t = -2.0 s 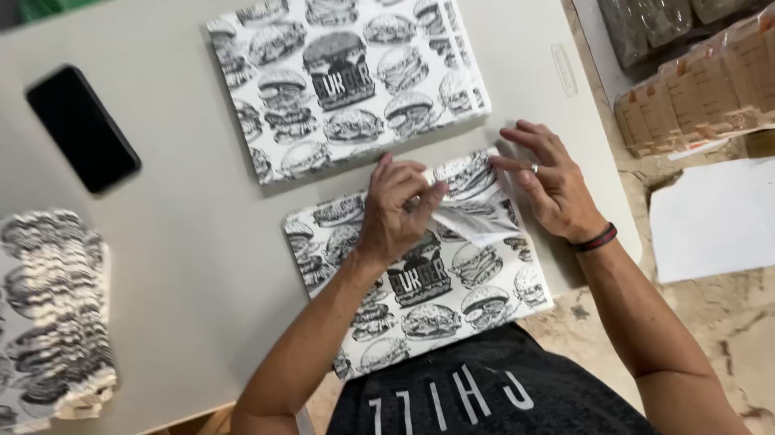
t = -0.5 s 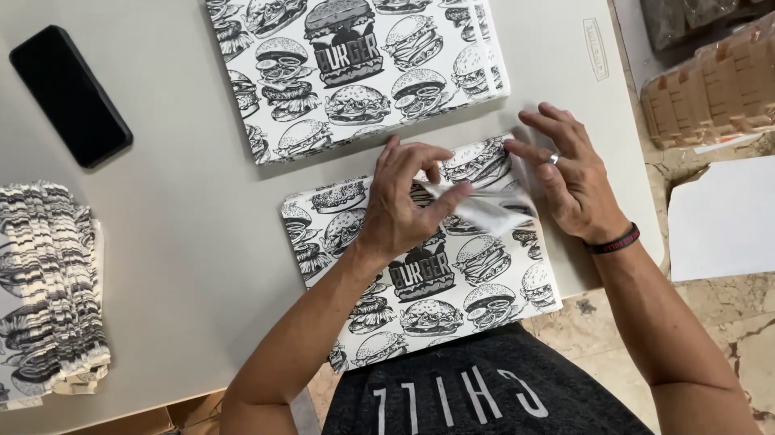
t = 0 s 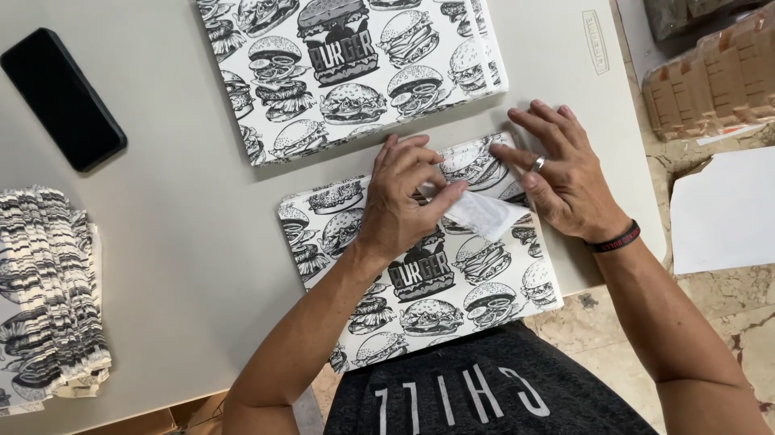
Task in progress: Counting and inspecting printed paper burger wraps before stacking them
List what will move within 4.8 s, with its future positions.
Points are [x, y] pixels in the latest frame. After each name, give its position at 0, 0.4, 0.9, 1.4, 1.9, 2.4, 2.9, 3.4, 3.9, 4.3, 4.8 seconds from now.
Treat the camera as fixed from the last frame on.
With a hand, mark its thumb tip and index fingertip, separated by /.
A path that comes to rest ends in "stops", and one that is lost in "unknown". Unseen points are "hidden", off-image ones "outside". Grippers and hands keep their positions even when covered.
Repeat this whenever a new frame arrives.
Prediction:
left hand: [462, 186]/[439, 195] [464, 182]/[439, 199] [459, 180]/[439, 191] [462, 182]/[435, 199] [461, 179]/[432, 202] [462, 186]/[436, 149] [459, 184]/[443, 191] [456, 180]/[438, 197] [460, 183]/[436, 153] [457, 180]/[435, 196] [455, 177]/[436, 198]
right hand: [518, 177]/[492, 146] [527, 164]/[499, 141] [537, 164]/[503, 134] [519, 173]/[493, 149] [529, 162]/[497, 142] [542, 169]/[507, 139] [525, 174]/[494, 153] [533, 167]/[502, 149] [543, 167]/[507, 139] [526, 173]/[496, 149] [531, 166]/[501, 147]

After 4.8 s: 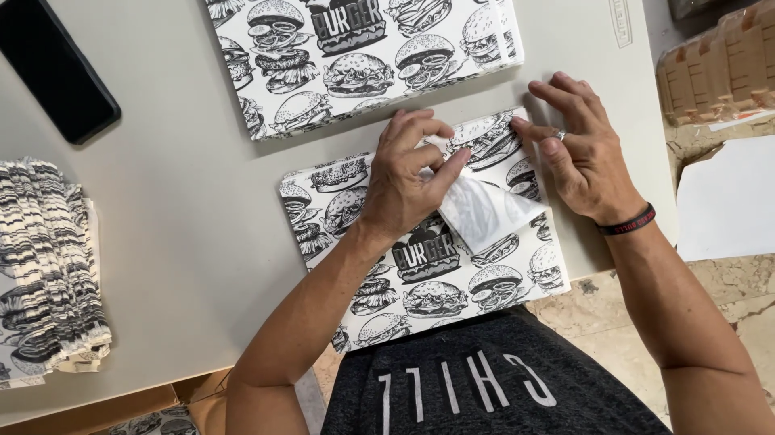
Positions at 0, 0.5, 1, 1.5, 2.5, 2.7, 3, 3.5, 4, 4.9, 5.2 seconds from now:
left hand: [466, 154]/[445, 177] [461, 153]/[448, 134] [468, 160]/[448, 167] [466, 157]/[450, 169] [468, 158]/[449, 159] [464, 158]/[445, 170] [466, 156]/[451, 164] [468, 160]/[450, 169] [460, 153]/[447, 139] [465, 155]/[447, 173] [465, 156]/[448, 169]
right hand: [548, 143]/[516, 123] [561, 141]/[522, 117] [540, 158]/[507, 130] [544, 145]/[513, 127] [556, 147]/[523, 113] [559, 136]/[522, 122] [542, 147]/[511, 127] [536, 162]/[502, 139] [555, 142]/[520, 116] [548, 144]/[516, 126] [536, 156]/[505, 132]

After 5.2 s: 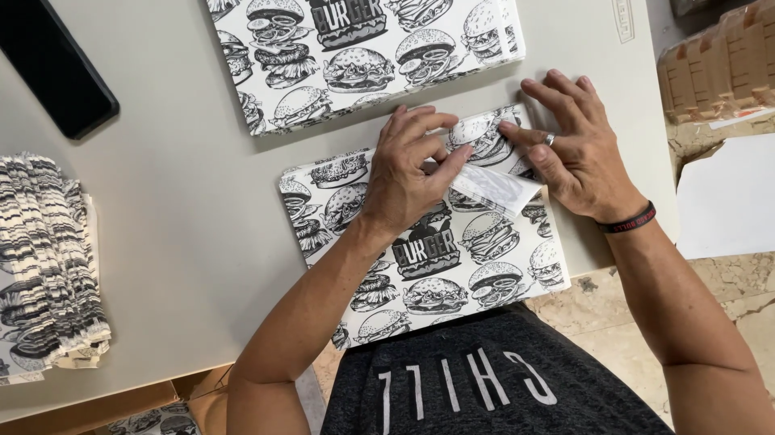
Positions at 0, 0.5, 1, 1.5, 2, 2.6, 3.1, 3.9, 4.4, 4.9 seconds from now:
left hand: [466, 153]/[449, 166] [466, 151]/[444, 168] [466, 155]/[446, 162] [466, 153]/[446, 169] [466, 154]/[448, 164] [467, 151]/[447, 171] [472, 155]/[450, 135] [469, 151]/[443, 170] [472, 154]/[442, 172] [478, 155]/[454, 136]
right hand: [537, 153]/[506, 129] [550, 138]/[517, 119] [550, 149]/[514, 119] [550, 136]/[519, 116] [548, 149]/[511, 121] [544, 141]/[516, 116] [547, 137]/[523, 101] [529, 146]/[503, 122] [536, 133]/[511, 115] [546, 133]/[518, 103]

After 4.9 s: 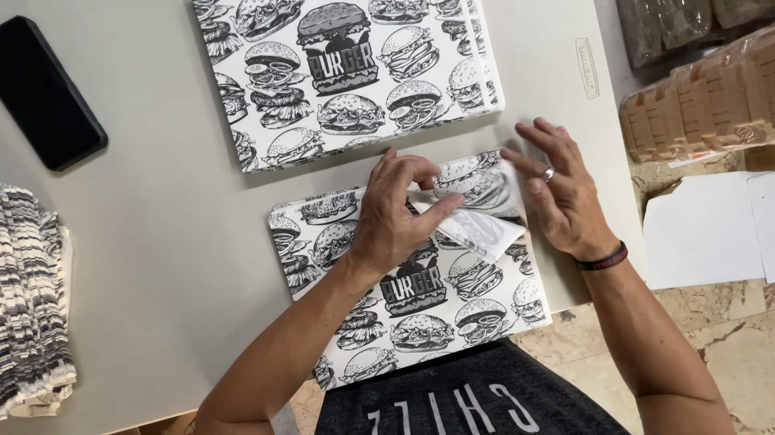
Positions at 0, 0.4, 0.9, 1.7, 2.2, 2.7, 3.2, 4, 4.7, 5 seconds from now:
left hand: [463, 199]/[440, 180] [458, 197]/[431, 213] [456, 198]/[437, 210] [458, 199]/[437, 210] [458, 202]/[452, 185] [459, 204]/[451, 201] [457, 207]/[450, 204] [460, 206]/[461, 174] [464, 208]/[444, 215] [465, 208]/[448, 211]
right hand: [525, 181]/[499, 152] [516, 180]/[496, 162] [512, 189]/[491, 168] [505, 185]/[509, 188] [496, 189]/[513, 202] [515, 176]/[514, 192] [510, 175]/[512, 187] [511, 189]/[519, 201] [529, 177]/[502, 162] [511, 188]/[497, 170]

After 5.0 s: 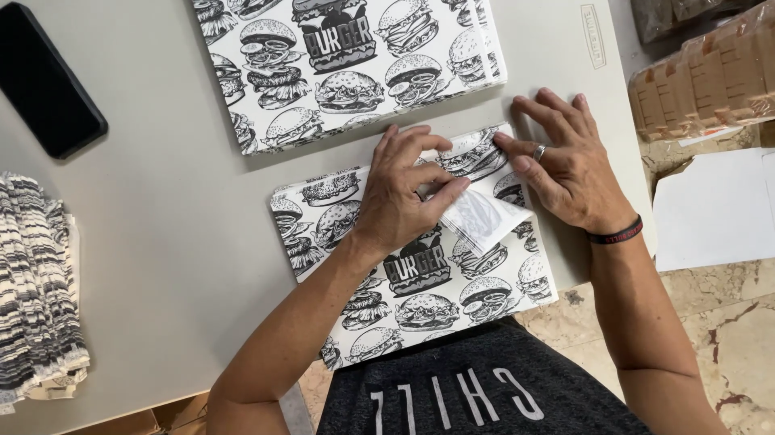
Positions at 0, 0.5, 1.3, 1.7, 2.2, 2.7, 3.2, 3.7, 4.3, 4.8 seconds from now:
left hand: [467, 183]/[450, 187] [465, 179]/[452, 145] [464, 178]/[445, 158] [457, 175]/[439, 192] [459, 174]/[440, 186] [461, 173]/[443, 145] [459, 173]/[437, 192] [458, 175]/[441, 180] [459, 180]/[444, 186] [459, 177]/[441, 179]
right hand: [514, 161]/[500, 143] [530, 156]/[505, 127] [530, 159]/[503, 127] [519, 156]/[498, 134] [513, 163]/[490, 145] [536, 154]/[507, 130] [522, 156]/[501, 136] [516, 168]/[494, 140] [534, 151]/[502, 133] [520, 164]/[491, 140]

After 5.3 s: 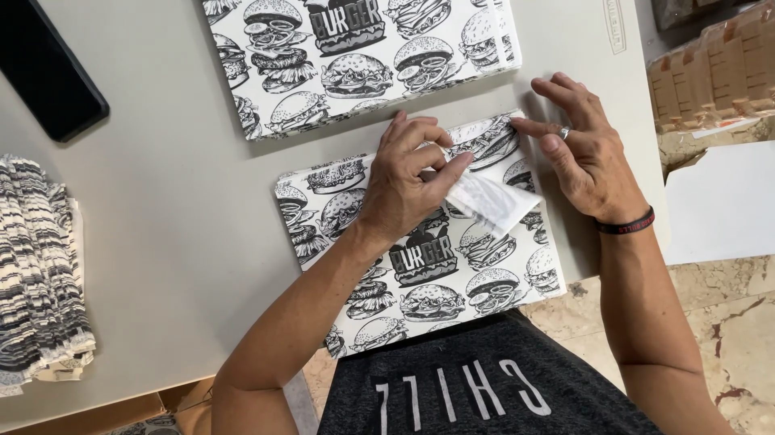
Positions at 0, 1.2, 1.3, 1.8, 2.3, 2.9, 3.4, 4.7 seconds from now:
left hand: [469, 163]/[450, 175] [466, 160]/[456, 147] [464, 164]/[444, 175] [469, 165]/[449, 173] [466, 158]/[449, 171] [471, 162]/[455, 134] [470, 162]/[451, 172] [465, 160]/[442, 173]
right hand: [548, 140]/[517, 123] [548, 141]/[518, 124] [544, 141]/[516, 124] [536, 155]/[507, 136] [539, 143]/[512, 125] [548, 146]/[520, 112] [532, 149]/[507, 128] [560, 131]/[521, 122]

